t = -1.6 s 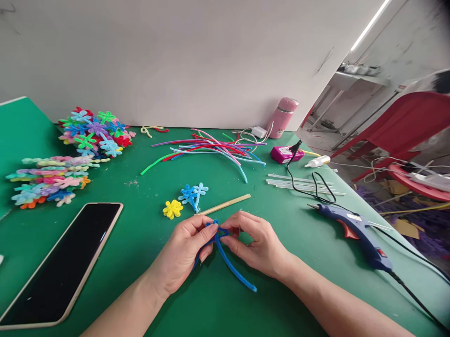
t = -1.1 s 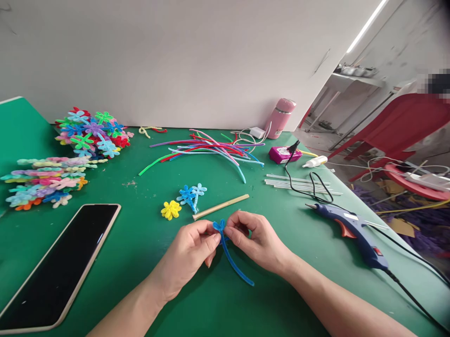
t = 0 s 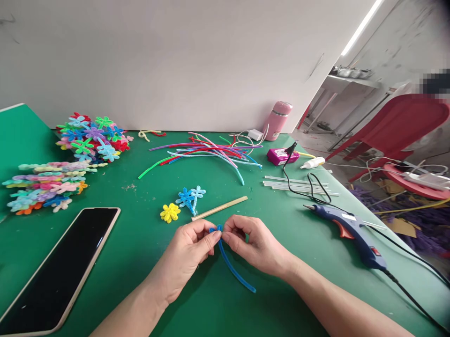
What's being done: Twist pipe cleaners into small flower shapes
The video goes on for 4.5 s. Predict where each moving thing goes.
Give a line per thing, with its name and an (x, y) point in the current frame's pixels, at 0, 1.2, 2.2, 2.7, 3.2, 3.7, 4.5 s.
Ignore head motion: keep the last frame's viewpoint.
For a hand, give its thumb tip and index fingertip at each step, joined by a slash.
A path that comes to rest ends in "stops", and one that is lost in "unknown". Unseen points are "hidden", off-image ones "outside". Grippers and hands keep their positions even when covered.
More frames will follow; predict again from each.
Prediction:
left hand: (223, 230)/(221, 237) (220, 229)/(214, 239) (221, 231)/(215, 241) (219, 240)/(220, 253) (220, 238)/(218, 252) (222, 235)/(215, 246) (223, 235)/(221, 247)
right hand: (224, 236)/(230, 244) (224, 236)/(218, 232) (225, 236)/(222, 236) (225, 236)/(230, 245) (224, 237)/(227, 242) (226, 240)/(224, 242) (224, 229)/(232, 241)

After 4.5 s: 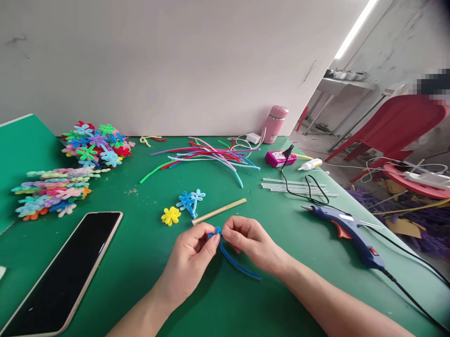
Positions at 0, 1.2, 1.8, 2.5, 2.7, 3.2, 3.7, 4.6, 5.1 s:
blue pipe cleaner: (218, 233) (224, 218) (230, 229) (224, 219) (224, 219) stops
left hand: (221, 236)/(219, 248) (225, 217)/(222, 220) (232, 227)/(224, 238) (226, 218)/(228, 232) (228, 220)/(233, 231) (228, 219)/(225, 242) (230, 222)/(229, 242) stops
right hand: (222, 231)/(231, 243) (231, 218)/(230, 235) (235, 235)/(241, 245) (228, 227)/(223, 228) (225, 229)/(219, 227) (230, 219)/(231, 238) (232, 219)/(234, 242) (229, 220)/(231, 245) (232, 220)/(235, 242)

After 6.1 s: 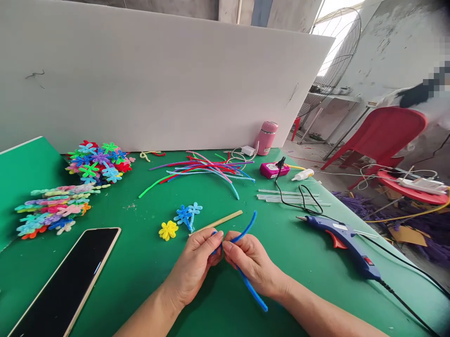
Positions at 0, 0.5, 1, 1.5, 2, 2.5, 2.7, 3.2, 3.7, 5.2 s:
blue pipe cleaner: (221, 240) (221, 239) (209, 232) (216, 236) (222, 238) (224, 237) (223, 236) (217, 233) (207, 231) (222, 235)
left hand: (225, 235)/(221, 244) (219, 230)/(219, 247) (209, 222)/(205, 238) (218, 227)/(217, 240) (223, 230)/(222, 247) (224, 244)/(220, 266) (223, 241)/(221, 261) (219, 231)/(211, 250) (207, 222)/(201, 239) (222, 238)/(220, 256)
right hand: (225, 243)/(233, 266) (226, 237)/(234, 262) (226, 235)/(226, 236) (224, 241)/(217, 233) (226, 239)/(225, 246) (224, 239)/(227, 253) (223, 238)/(226, 251) (223, 236)/(228, 250) (229, 234)/(223, 224) (224, 237)/(226, 249)

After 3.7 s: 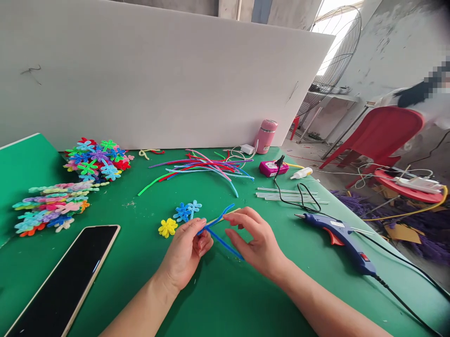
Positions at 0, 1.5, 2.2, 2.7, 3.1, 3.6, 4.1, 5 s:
blue pipe cleaner: (207, 227) (222, 232) (214, 229) (215, 231) (217, 233) (220, 229) (219, 231) (212, 227)
left hand: (207, 219)/(200, 236) (221, 235)/(219, 252) (216, 225)/(209, 239) (218, 226)/(212, 239) (220, 227)/(214, 244) (223, 228)/(222, 247) (216, 226)/(216, 242) (212, 222)/(208, 236)
right hand: (228, 231)/(222, 220) (223, 234)/(225, 245) (224, 227)/(227, 245) (224, 241)/(219, 231) (221, 238)/(221, 240) (223, 232)/(228, 245) (222, 233)/(223, 247) (222, 238)/(217, 229)

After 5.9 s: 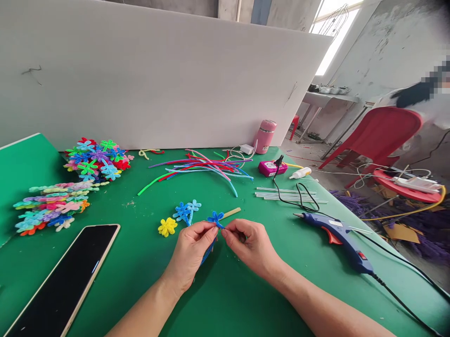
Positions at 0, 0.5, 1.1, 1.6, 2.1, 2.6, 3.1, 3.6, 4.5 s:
blue pipe cleaner: (216, 220) (219, 224) (225, 227) (222, 225) (223, 225) (216, 219) (223, 213) (216, 221) (215, 222)
left hand: (220, 229)/(221, 230) (223, 231)/(223, 241) (230, 236)/(226, 247) (228, 236)/(227, 241) (226, 235)/(227, 241) (220, 229)/(221, 231) (216, 225)/(222, 232) (218, 225)/(225, 226) (218, 225)/(222, 226)
right hand: (225, 232)/(226, 243) (226, 226)/(222, 229) (226, 226)/(228, 236) (228, 218)/(233, 236) (229, 217)/(232, 231) (223, 227)/(230, 239) (229, 217)/(234, 230) (222, 229)/(229, 241) (220, 233)/(228, 245)

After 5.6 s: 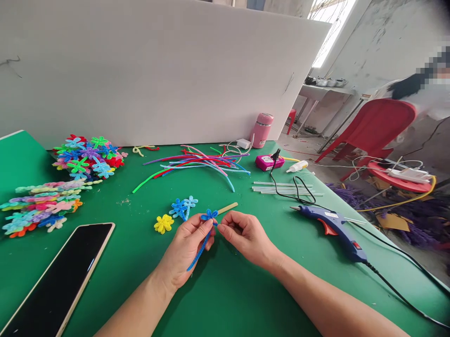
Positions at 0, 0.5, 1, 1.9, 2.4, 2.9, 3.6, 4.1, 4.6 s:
left hand: (214, 220)/(217, 223) (215, 223)/(219, 227) (214, 219)/(212, 230) (212, 221)/(211, 235) (213, 221)/(211, 225) (215, 222)/(211, 229) (210, 217)/(211, 227) (210, 220)/(209, 233) (216, 223)/(211, 238)
right hand: (219, 226)/(227, 236) (218, 232)/(222, 240) (217, 230)/(224, 239) (215, 222)/(219, 232) (218, 232)/(211, 225) (219, 231)/(213, 228) (220, 229)/(215, 226) (221, 227)/(215, 224) (220, 229)/(215, 228)

